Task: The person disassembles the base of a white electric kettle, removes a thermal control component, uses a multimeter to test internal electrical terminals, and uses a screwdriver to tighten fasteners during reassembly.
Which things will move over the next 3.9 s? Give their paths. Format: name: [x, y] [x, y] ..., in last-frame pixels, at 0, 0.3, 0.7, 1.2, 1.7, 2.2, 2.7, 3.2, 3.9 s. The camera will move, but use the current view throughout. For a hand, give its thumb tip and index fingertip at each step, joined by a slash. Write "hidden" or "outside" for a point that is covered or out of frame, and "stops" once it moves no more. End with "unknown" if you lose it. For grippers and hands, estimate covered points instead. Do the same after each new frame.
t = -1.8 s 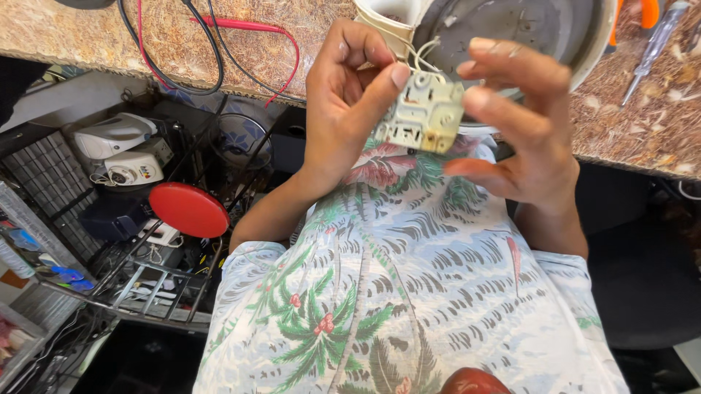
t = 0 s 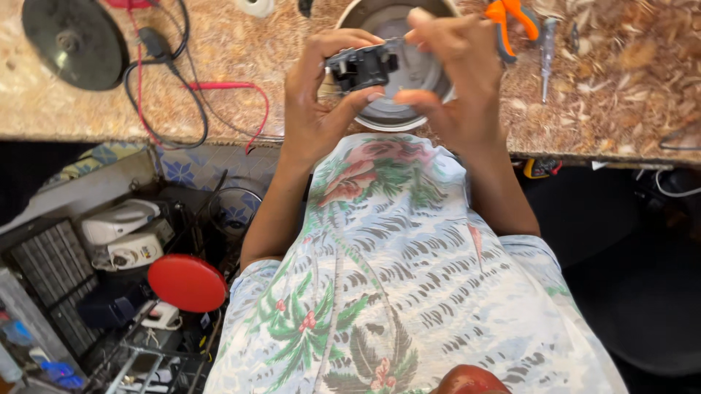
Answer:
orange-handled needle-nose pliers: [508, 15] [508, 15] outside [492, 42] [470, 19] [469, 22] [473, 26] [474, 24] hidden
left hand: [380, 85]/[364, 47] [391, 88]/[362, 47] [390, 86]/[374, 45] [394, 84]/[378, 45] [396, 88]/[381, 50] [400, 85]/[383, 50] stops
right hand: [401, 97]/[417, 19] [502, 16]/outside [527, 14]/outside [489, 6]/[497, 11] outside outside outside outside unknown

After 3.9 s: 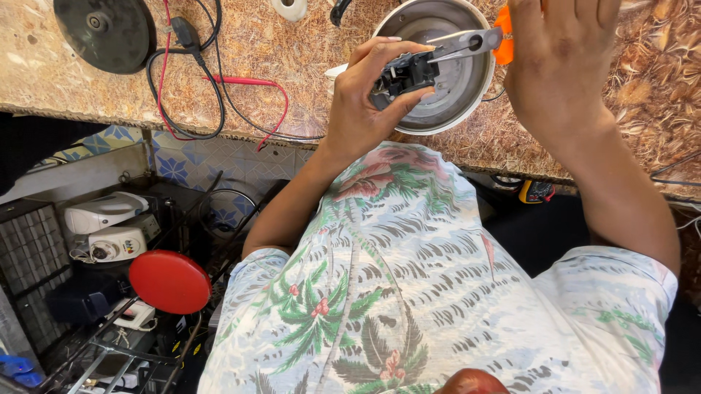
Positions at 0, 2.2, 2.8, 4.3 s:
black and metal kettle thermostat: [406, 76] [399, 62] [378, 69] [380, 138]
orange-handled needle-nose pliers: hidden hidden [445, 85] [459, 129]
left hand: [431, 88]/[422, 54] [419, 83]/[391, 46] [390, 91]/[361, 58] [386, 149]/[374, 113]

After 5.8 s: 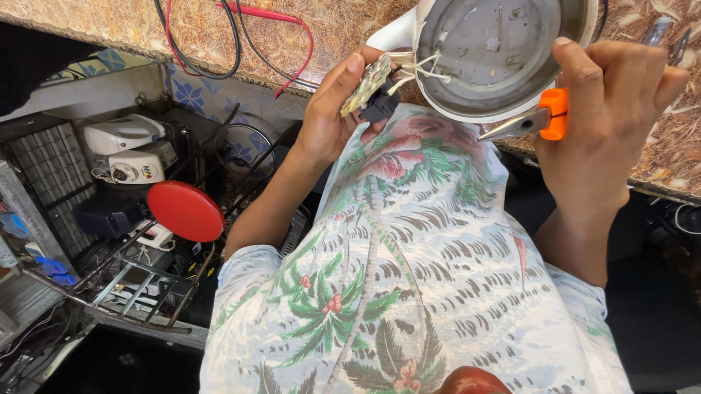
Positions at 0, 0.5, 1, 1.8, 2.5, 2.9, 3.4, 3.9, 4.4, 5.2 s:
black and metal kettle thermostat: [371, 91] [367, 87] [373, 95] [392, 107] [402, 93] [418, 93] [433, 96] [429, 95] [385, 77] [378, 19]
orange-handled needle-nose pliers: [550, 115] [544, 116] [405, 142] [424, 158] [451, 127] [471, 113] [485, 107] [480, 112] [502, 95] [511, 45]
left hand: [361, 64]/[389, 75] [367, 51]/[390, 71] [375, 52]/[388, 78] [373, 74]/[396, 78] [363, 64]/[394, 56] [434, 132]/[430, 68] [429, 105]/[438, 69] [409, 105]/[437, 66] [400, 109]/[402, 58] [398, 49]/[395, 10]
right hand: [566, 81]/[562, 44] [555, 81]/[552, 50] [409, 114]/[396, 72] [431, 123]/[427, 113] [408, 133]/[440, 77] [429, 126]/[448, 58] [442, 123]/[462, 46] [435, 122]/[459, 63] [450, 91]/[468, 43] [555, 76]/outside

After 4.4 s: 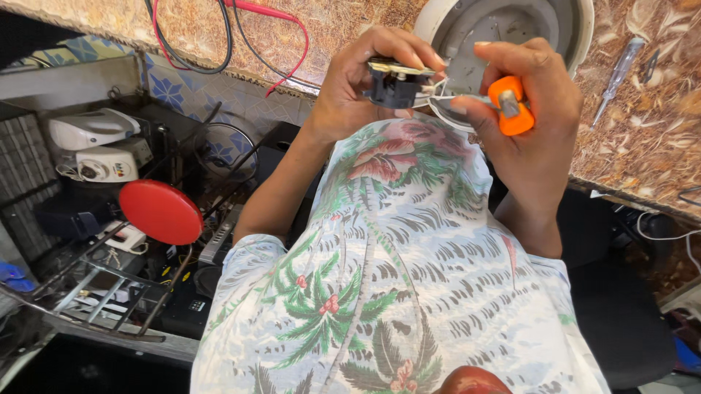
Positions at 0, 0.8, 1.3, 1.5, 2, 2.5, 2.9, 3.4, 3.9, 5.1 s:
black and metal kettle thermostat: [399, 83] [391, 25] [388, 23] [395, 28] [411, 38] [419, 47] [427, 50] [426, 51] [424, 52] [418, 55]
orange-handled needle-nose pliers: [510, 106] [513, 59] [504, 81] [502, 85] [497, 83] [497, 80] [500, 77] stops
left hand: [413, 116]/[416, 66] [410, 57]/[407, 18] [408, 38]/[401, 23] [408, 39]/[407, 29] [424, 59]/[425, 32] [441, 71]/[433, 33] [445, 77]/[435, 42] [444, 79]/[434, 37] [440, 82]/[433, 34] [434, 83]/[426, 41]
right hand: [461, 100]/[479, 54] [552, 91]/[552, 13] [524, 98]/[517, 46] [530, 90]/[519, 53] [536, 79]/[532, 63] [520, 103]/[532, 48] [526, 105]/[528, 53] [526, 108]/[528, 64] [526, 117]/[529, 59] [547, 84]/[536, 75]

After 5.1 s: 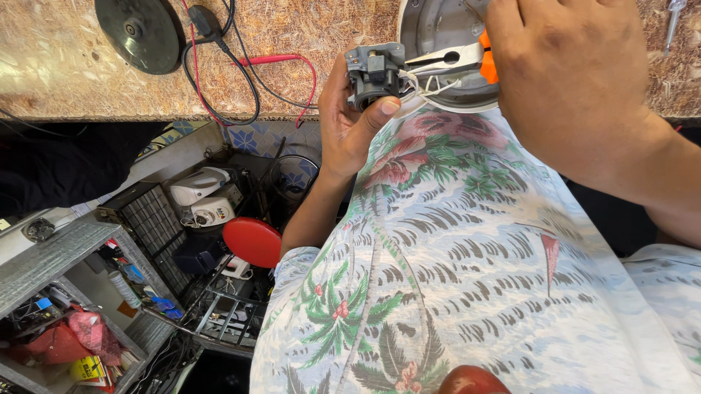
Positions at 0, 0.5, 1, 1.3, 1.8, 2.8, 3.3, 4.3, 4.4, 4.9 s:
orange-handled needle-nose pliers: [484, 56] [488, 54] [492, 48] [494, 49] [504, 51] [483, 68] [480, 67] [480, 55] [481, 55] [483, 43]
right hand: [544, 48]/[523, 45] [554, 62]/[528, 47] [560, 36]/[534, 42] [561, 30]/[538, 43] [568, 41]/[540, 8] [536, 58]/[526, 50] [537, 59]/[526, 52] [539, 37]/[528, 60] [537, 36]/[528, 58] [543, 33]/[524, 24]

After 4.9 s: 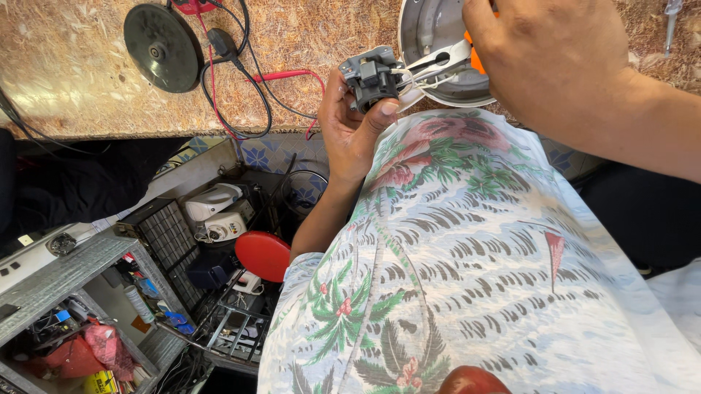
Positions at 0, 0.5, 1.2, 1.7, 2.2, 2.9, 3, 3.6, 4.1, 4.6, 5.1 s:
orange-handled needle-nose pliers: [472, 51] [469, 60] [468, 60] [469, 52] [479, 37] [475, 41] [475, 42] [477, 47] [481, 44] stops
left hand: [394, 101]/[376, 62] [391, 98]/[374, 71] [393, 102]/[374, 70] [398, 103]/[377, 68] [395, 97]/[378, 61] [402, 103]/[380, 68] [402, 103]/[382, 68] [404, 108]/[385, 83] [406, 106]/[387, 84] [405, 107]/[388, 78] [403, 102]/[386, 76]
right hand: [527, 39]/[508, 32] [522, 36]/[507, 44] [506, 39]/[510, 58] [523, 28]/[516, 48] [552, 17]/[514, 14] [548, 33]/[512, 19] [545, 37]/[512, 20] [543, 49]/[521, 34] [544, 52]/[525, 28] [545, 57]/[518, 20] [545, 55]/[523, 25]

